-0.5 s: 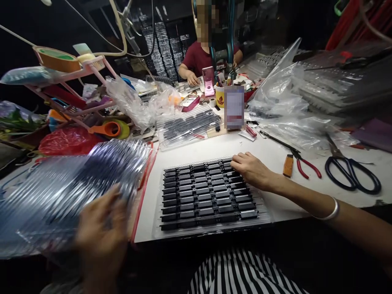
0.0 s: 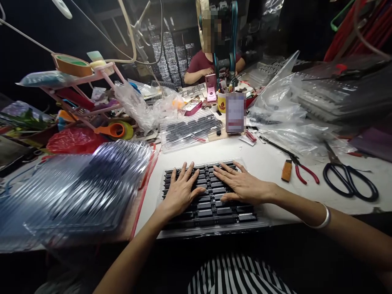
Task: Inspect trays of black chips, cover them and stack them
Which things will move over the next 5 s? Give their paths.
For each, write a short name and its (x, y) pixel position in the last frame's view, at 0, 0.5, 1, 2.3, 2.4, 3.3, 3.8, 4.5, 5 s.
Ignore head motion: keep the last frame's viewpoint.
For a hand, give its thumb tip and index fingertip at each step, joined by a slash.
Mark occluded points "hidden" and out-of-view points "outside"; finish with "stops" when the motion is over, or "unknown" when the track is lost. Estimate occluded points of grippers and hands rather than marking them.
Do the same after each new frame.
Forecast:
clear ribbed plastic tray cover: (89, 192) (89, 192) (89, 192) (98, 188) (98, 186) hidden hidden (201, 182) (205, 191)
left hand: (204, 187)/(200, 170) (148, 205)/(149, 190) (161, 208)/(159, 194) (55, 237)/(56, 229) (54, 236)/(59, 231) unknown
right hand: (219, 202)/(211, 174) (249, 178)/(250, 159) (256, 186)/(248, 173) (253, 185)/(246, 172) (253, 186)/(246, 172) (254, 184)/(246, 171) (254, 183)/(246, 170) (249, 180)/(247, 165) (254, 183)/(254, 173)

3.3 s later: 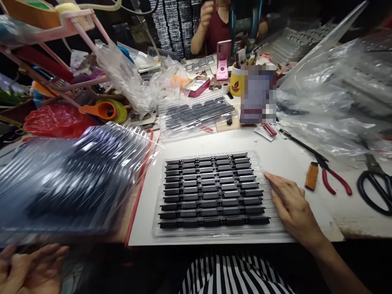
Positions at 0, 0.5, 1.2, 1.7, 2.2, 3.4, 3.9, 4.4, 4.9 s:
clear ribbed plastic tray cover: hidden hidden (211, 193) (214, 199) (214, 203) stops
right hand: (272, 191)/(264, 175) (273, 191)/(264, 174) (272, 192)/(267, 169) (275, 194)/(271, 175) (267, 179)/(267, 164) (228, 198)/(223, 167) (228, 206)/(221, 172) (228, 200)/(227, 168) (231, 202)/(224, 174)

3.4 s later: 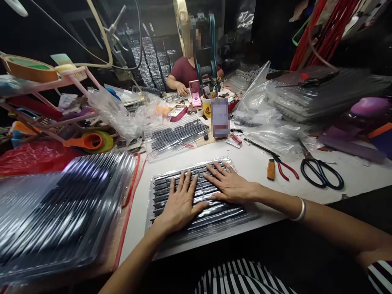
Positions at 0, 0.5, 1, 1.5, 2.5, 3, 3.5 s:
clear tray of black chips: (197, 200) (197, 200) (197, 200) (197, 200) (220, 230) (259, 222) (386, 264)
clear ribbed plastic tray cover: (197, 198) (197, 198) (197, 198) (197, 198) (226, 233) (275, 228) outside
left hand: (204, 204)/(195, 177) (194, 188)/(183, 171) (194, 226)/(189, 182) (189, 212)/(188, 185) (179, 196)/(183, 182) unknown
right hand: (210, 199)/(204, 175) (210, 205)/(203, 179) (210, 201)/(208, 175) (213, 202)/(205, 180) (282, 251)/(282, 224) (342, 261)/(315, 243) outside

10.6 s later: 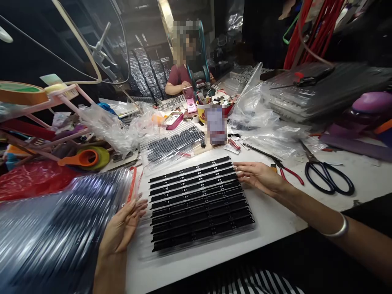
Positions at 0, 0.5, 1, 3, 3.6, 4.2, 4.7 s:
left hand: (139, 203)/(142, 198) (145, 204)/(147, 193) (148, 205)/(151, 198) (128, 210)/(137, 193) stops
right hand: (238, 167)/(232, 165) (234, 170)/(226, 164) (232, 175)/(230, 168) (231, 174)/(223, 168) (231, 176)/(222, 169) stops

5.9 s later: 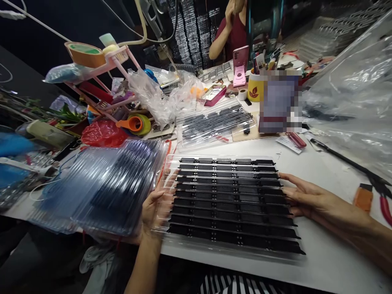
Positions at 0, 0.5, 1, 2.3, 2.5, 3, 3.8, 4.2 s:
clear tray of black chips: (228, 203) (227, 201) (223, 201) (221, 218) (222, 219) (222, 220) (228, 214) (218, 213)
left hand: (165, 191)/(166, 168) (168, 184)/(173, 171) (167, 183)/(175, 171) (154, 205)/(170, 190) (156, 206)/(169, 189) (164, 210)/(169, 189) (164, 205)/(170, 189) (162, 202)/(174, 188)
right hand: (281, 190)/(271, 171) (284, 188)/(271, 176) (287, 186)/(278, 179) (292, 203)/(260, 202) (288, 205)/(259, 202) (287, 206)/(262, 201) (287, 217)/(279, 210) (289, 211)/(274, 194)

